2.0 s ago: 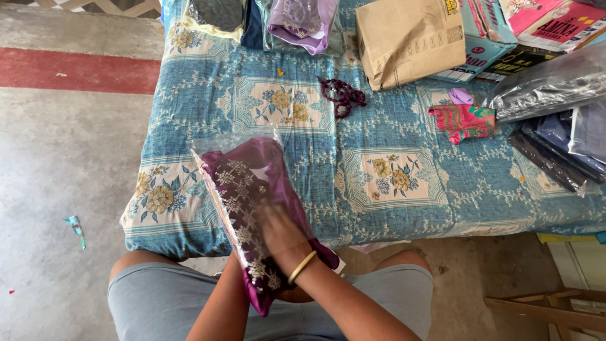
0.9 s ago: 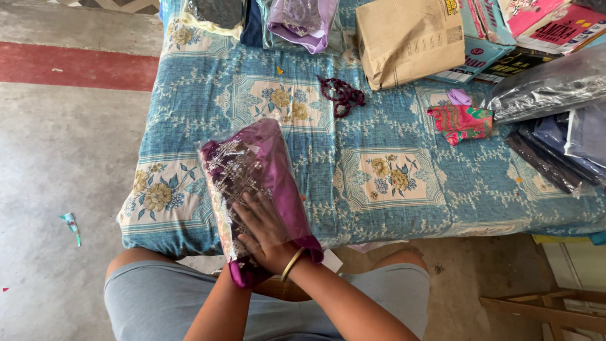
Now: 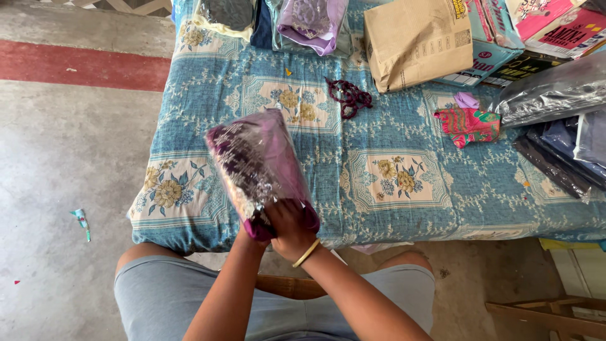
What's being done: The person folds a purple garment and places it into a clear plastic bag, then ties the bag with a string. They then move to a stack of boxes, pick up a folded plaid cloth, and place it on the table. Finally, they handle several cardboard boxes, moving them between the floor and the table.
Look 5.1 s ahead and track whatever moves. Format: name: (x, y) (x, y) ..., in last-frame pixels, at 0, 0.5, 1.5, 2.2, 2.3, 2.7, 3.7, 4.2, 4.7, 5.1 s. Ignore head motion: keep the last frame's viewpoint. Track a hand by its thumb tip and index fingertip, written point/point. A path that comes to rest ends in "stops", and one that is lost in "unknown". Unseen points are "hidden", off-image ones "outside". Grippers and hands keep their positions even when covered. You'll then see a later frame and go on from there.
purple embroidered garment in clear plastic bag: (262, 172) (270, 167) (270, 170) (273, 168) (279, 167) (271, 170) (279, 173) (277, 182) (278, 189) (280, 182)
left hand: (246, 184)/(264, 176) (262, 205)/(270, 198) (256, 221)/(247, 221) (259, 212)/(249, 198) (256, 214)/(248, 198) (265, 225)/(253, 191) (280, 208)/(272, 180) (277, 164)/(268, 133) (278, 171)/(265, 143) (277, 159)/(265, 130)
right hand: (266, 222)/(262, 198) (279, 212)/(274, 187) (283, 221)/(287, 196) (309, 198)/(309, 190) (309, 203)/(307, 196) (297, 223)/(288, 189) (284, 203)/(288, 177) (281, 173)/(291, 146) (282, 181)/(295, 156) (288, 162)/(301, 136)

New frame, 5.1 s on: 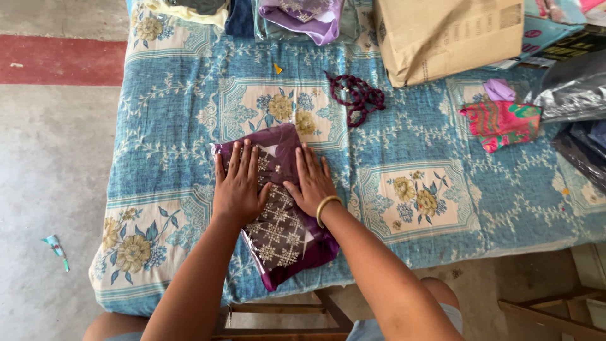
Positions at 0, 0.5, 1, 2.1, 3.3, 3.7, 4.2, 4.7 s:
purple embroidered garment in clear plastic bag: (276, 207) (278, 203) (273, 196) (275, 192) (278, 197) (278, 202) (280, 200) (280, 205)
left hand: (270, 180)/(252, 145) (270, 183)/(253, 146) (280, 231)/(256, 197) (255, 249)/(244, 241) (250, 261)/(244, 250) (254, 264)/(248, 250) (248, 252)/(246, 254) (275, 220)/(270, 185)
right hand: (284, 179)/(298, 145) (290, 190)/(299, 151) (304, 215)/(308, 184) (311, 220)/(320, 224) (309, 241)/(318, 226) (315, 239)/(324, 218) (326, 234)/(325, 228) (292, 215)/(299, 182)

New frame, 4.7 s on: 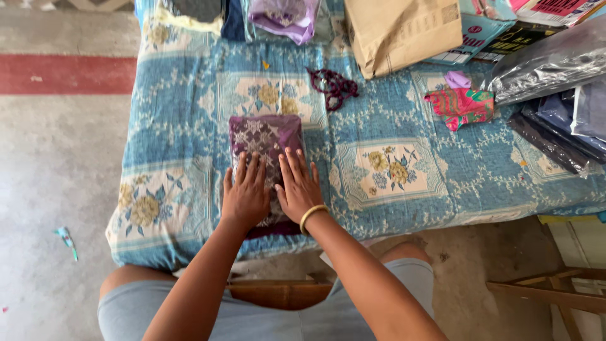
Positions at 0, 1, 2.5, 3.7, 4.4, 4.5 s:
dark purple braided string: (332, 87) (329, 86) (304, 260) (310, 256) hidden hidden
left hand: (265, 189)/(260, 160) (225, 196)/(221, 184) (297, 239)/(316, 243) (272, 223)/(276, 211) (286, 205)/(280, 207) (285, 205)/(280, 207)
right hand: (280, 187)/(285, 156) (322, 102)/(356, 77) (302, 221)/(295, 223) (304, 234)/(299, 232) (283, 195)/(277, 196) (283, 183)/(274, 190)

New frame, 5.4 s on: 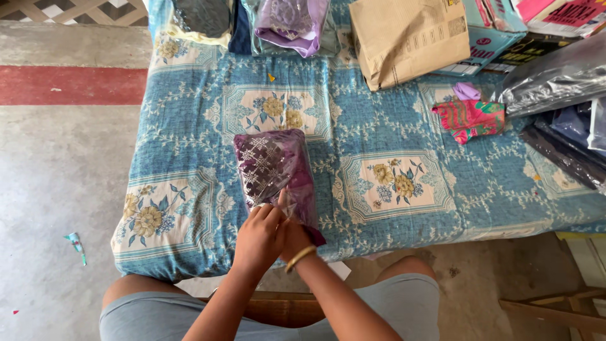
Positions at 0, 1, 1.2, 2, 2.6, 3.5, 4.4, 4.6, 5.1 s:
purple embroidered garment in clear plastic bag: (276, 180) (282, 184) (280, 183) (279, 190) (275, 192) (276, 196) (317, 127) (321, 31) outside
left hand: (287, 221)/(278, 222) (284, 223)/(278, 224) (289, 228)/(282, 228) (262, 228)/(259, 208) (276, 239)/(280, 213) (250, 242)/(247, 236) (257, 206)/(242, 183) (257, 215)/(245, 191) (260, 217)/(251, 201)
right hand: (269, 225)/(271, 222) (265, 252)/(268, 230) (261, 240)/(261, 231) (258, 241)/(279, 208) (304, 231)/(306, 204) (306, 215)/(303, 212) (334, 163)/(335, 151) (345, 80)/(347, 66) (318, 48)/(334, 52)

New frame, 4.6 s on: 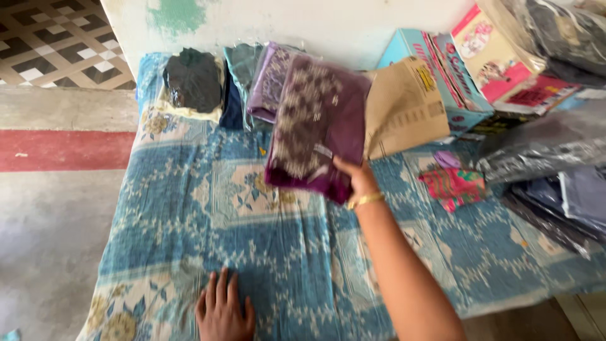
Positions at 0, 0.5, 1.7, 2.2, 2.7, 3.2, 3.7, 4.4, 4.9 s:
purple embroidered garment in clear plastic bag: (318, 127) (284, 85) (304, 81) stops
left hand: (246, 300)/(232, 272) (247, 298)/(237, 280) (415, 237)/(429, 203) outside outside outside outside outside outside
right hand: (337, 160)/(337, 146) (305, 122)/(320, 123) (529, 286)/(547, 262) outside outside outside outside unknown

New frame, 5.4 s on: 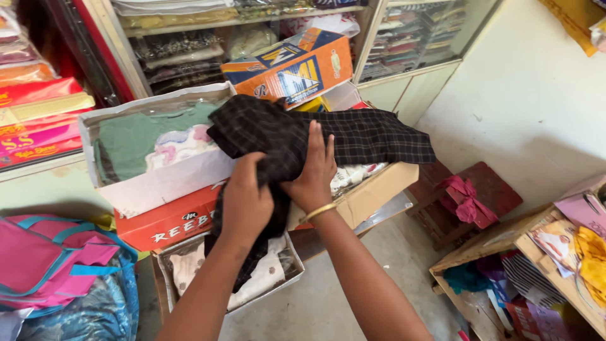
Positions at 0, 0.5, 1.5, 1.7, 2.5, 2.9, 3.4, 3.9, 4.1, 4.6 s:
black plaid cloth: (279, 147) (287, 149) (117, 266) outside hidden outside outside hidden hidden hidden
left hand: (263, 183)/(261, 157) (292, 180)/(242, 121) (103, 331)/outside outside unknown
right hand: (279, 182)/(315, 127) (298, 158)/(302, 132) outside/(80, 296) outside unknown

